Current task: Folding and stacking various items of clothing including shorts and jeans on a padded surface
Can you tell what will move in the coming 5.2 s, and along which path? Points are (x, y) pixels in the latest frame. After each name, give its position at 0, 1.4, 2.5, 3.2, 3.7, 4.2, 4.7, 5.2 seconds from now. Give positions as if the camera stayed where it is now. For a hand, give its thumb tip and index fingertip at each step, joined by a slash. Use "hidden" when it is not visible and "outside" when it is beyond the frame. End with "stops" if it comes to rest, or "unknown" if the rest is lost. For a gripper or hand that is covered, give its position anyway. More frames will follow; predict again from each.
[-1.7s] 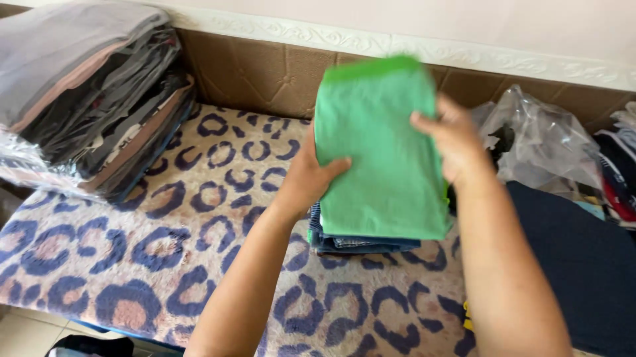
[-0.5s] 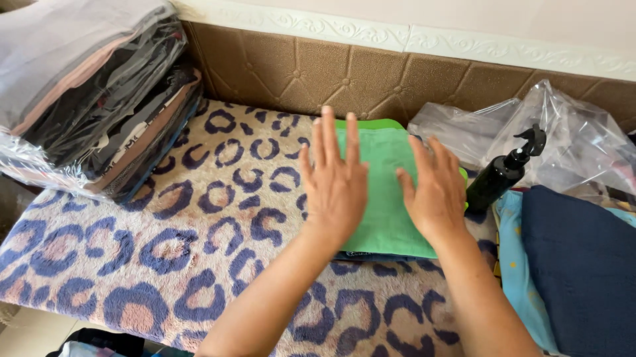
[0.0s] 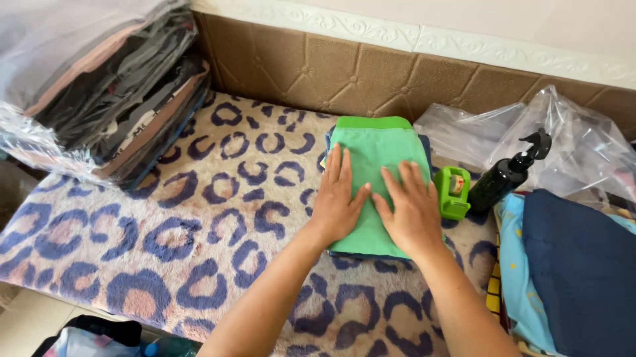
green folded shorts: (376, 180) (376, 180) (390, 185) (387, 176) stops
black spray bottle: (505, 177) (468, 222) (509, 188) stops
navy blue shorts: (584, 273) (584, 273) (584, 273) (584, 273) (584, 273) (572, 284) outside outside
stack of folded jeans and dark clothes: (368, 257) (368, 257) (381, 250) (370, 233) stops
left hand: (369, 185)/(348, 151) (307, 157)/(319, 140) (359, 148)/(336, 156) (360, 140)/(336, 142) (485, 190)/(484, 162) (580, 244)/(527, 213) outside outside
right hand: (377, 197)/(385, 168) (433, 221)/(438, 206) (423, 158)/(438, 145) (415, 162)/(428, 157) (553, 202)/(553, 182) (603, 244)/(608, 235) (609, 241)/outside outside

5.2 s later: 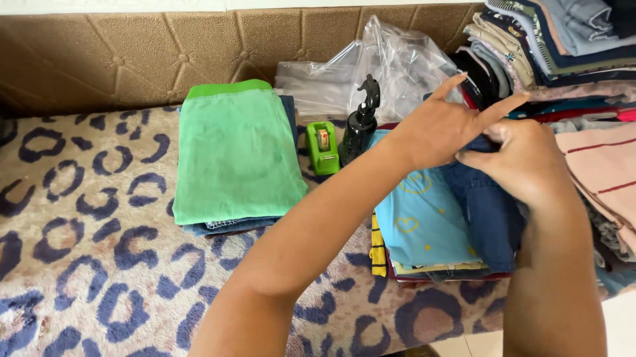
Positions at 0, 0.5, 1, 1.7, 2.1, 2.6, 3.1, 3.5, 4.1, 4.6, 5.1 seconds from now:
navy blue shorts: (484, 198) (545, 83) (445, 177) (441, 177) (444, 164) (451, 176) (450, 176) (441, 179) (470, 166) (413, 118) (245, 144)
left hand: (457, 131)/(520, 100) (492, 61)/(470, 55) (441, 242)/(448, 170) (416, 144)/(412, 138) (423, 123)/(416, 112) (458, 143)/(465, 107) (455, 191)/(445, 150) (418, 148)/(405, 143) (451, 166)/(449, 125) (366, 134)/(323, 35) (186, 129)/(159, 109)
right hand: (465, 158)/(481, 154) outside/(591, 79) (483, 169)/(486, 153) (469, 173)/(506, 144) (402, 180)/(401, 156) (465, 180)/(464, 165) (522, 158)/(524, 139) (467, 181)/(497, 158) (487, 182)/(516, 153) (455, 147)/(472, 110) (271, 137)/(299, 103)

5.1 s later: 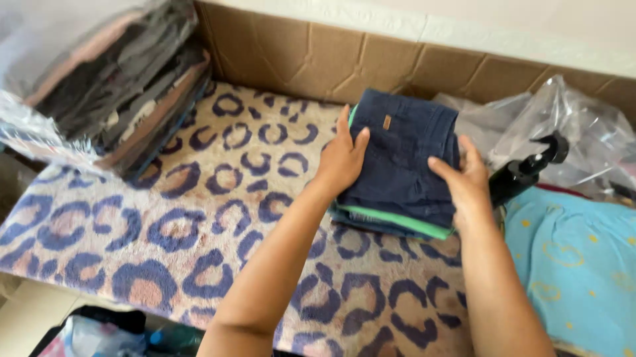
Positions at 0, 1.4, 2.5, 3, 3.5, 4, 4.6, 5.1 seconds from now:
black spray bottle: (519, 175) (519, 175) (495, 210) (515, 179) stops
light blue shorts with yellow hearts: (576, 268) (576, 268) (576, 268) (576, 268) (576, 268) (585, 270) (591, 270) (626, 282)
left hand: (368, 132)/(346, 109) (353, 129)/(345, 112) (340, 151)/(343, 130) (342, 151)/(345, 131) (536, 283)/(519, 234) (545, 278)/(509, 237) (573, 334)/(585, 297) (632, 282)/(608, 277)
right hand: (426, 160)/(460, 138) (516, 149)/(607, 153) (490, 170)/(495, 178) (514, 161)/(554, 149) (621, 249)/outside (616, 245)/outside (621, 250)/outside outside/(633, 236)

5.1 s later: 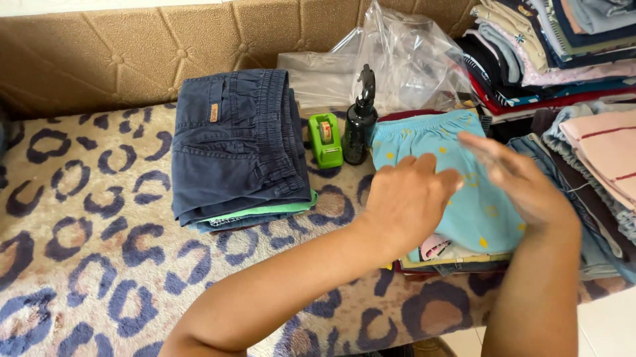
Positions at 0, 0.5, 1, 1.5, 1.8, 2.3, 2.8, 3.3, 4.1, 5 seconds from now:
light blue shorts with yellow hearts: (457, 188) (445, 179) (447, 173) (453, 167) (487, 114) (443, 155) (457, 186) (448, 190) (444, 190) (454, 191)
left hand: (457, 189)/(443, 190) (440, 245)/(453, 232) (453, 203)/(447, 189) (463, 246)/(484, 229) (461, 246)/(479, 218) (400, 129)/(442, 153) (416, 201)/(420, 191) (414, 201)/(418, 189) (405, 189)/(403, 184) (476, 254)/(462, 186)
right hand: (480, 176)/(459, 142) (463, 195)/(449, 161) (474, 239)/(442, 189) (485, 177)/(468, 180) (533, 96)/(518, 93) (491, 183)/(474, 154) (544, 240)/(534, 183) (544, 204)/(515, 197) (490, 161)/(492, 167) (510, 193)/(495, 172)

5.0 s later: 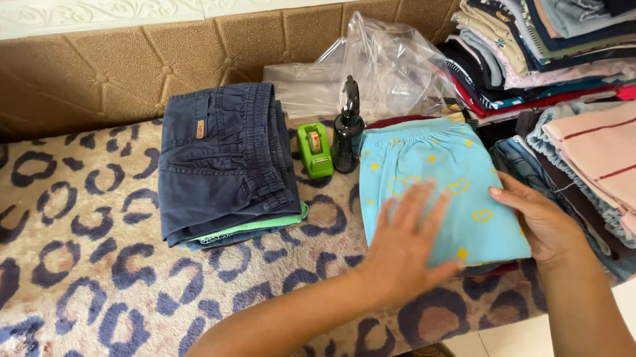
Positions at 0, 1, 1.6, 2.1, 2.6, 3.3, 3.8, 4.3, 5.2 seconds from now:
light blue shorts with yellow hearts: (437, 193) (451, 192) (535, 106) (442, 216) (442, 207) (461, 196) (526, 145) (441, 214) (228, 165)
left hand: (457, 257)/(439, 190) (443, 112)/(460, 88) (455, 63)/(466, 26) (364, 238)/(380, 241) (378, 241)/(369, 231) (440, 178)/(411, 174) (436, 158)/(361, 116) (369, 226)/(376, 195) (146, 144)/(141, 117)
right hand: (490, 194)/(476, 173) (532, 217)/(538, 213) outside (537, 286)/(519, 279) (537, 245)/(535, 245) (491, 234)/(495, 204) (582, 98)/(569, 76) (541, 127)/(523, 117) (261, 106)/(268, 106)

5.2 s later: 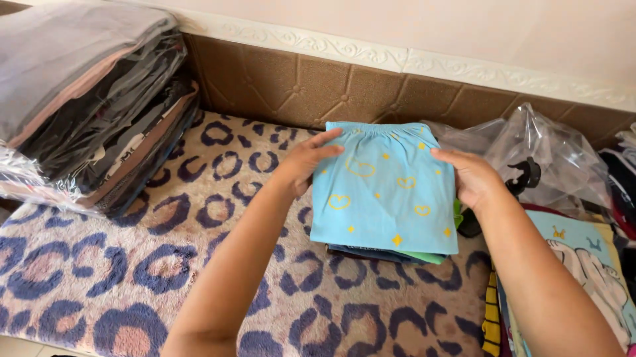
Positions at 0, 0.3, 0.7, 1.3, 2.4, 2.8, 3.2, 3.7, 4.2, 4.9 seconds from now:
light blue shorts with yellow hearts: (385, 188) (394, 173) (396, 185) (381, 188) (383, 189) (389, 186) (401, 184) (393, 186) (386, 190) (395, 186)
left hand: (347, 151)/(340, 129) (361, 145)/(357, 117) (355, 232)/(356, 182) (336, 218)/(336, 204) (336, 235)/(339, 199) (337, 207)/(350, 192) (346, 211)/(367, 196) (351, 224)/(357, 223) (336, 223)/(340, 227) (384, 144)/(359, 116)
right hand: (429, 152)/(431, 153) (443, 155)/(448, 145) (407, 141)/(401, 126) (346, 126)/(352, 120) (352, 114)/(341, 93) (364, 130)/(346, 126) (398, 113)/(359, 110) (365, 115)/(352, 99) (349, 119)/(356, 105) (442, 173)/(444, 154)

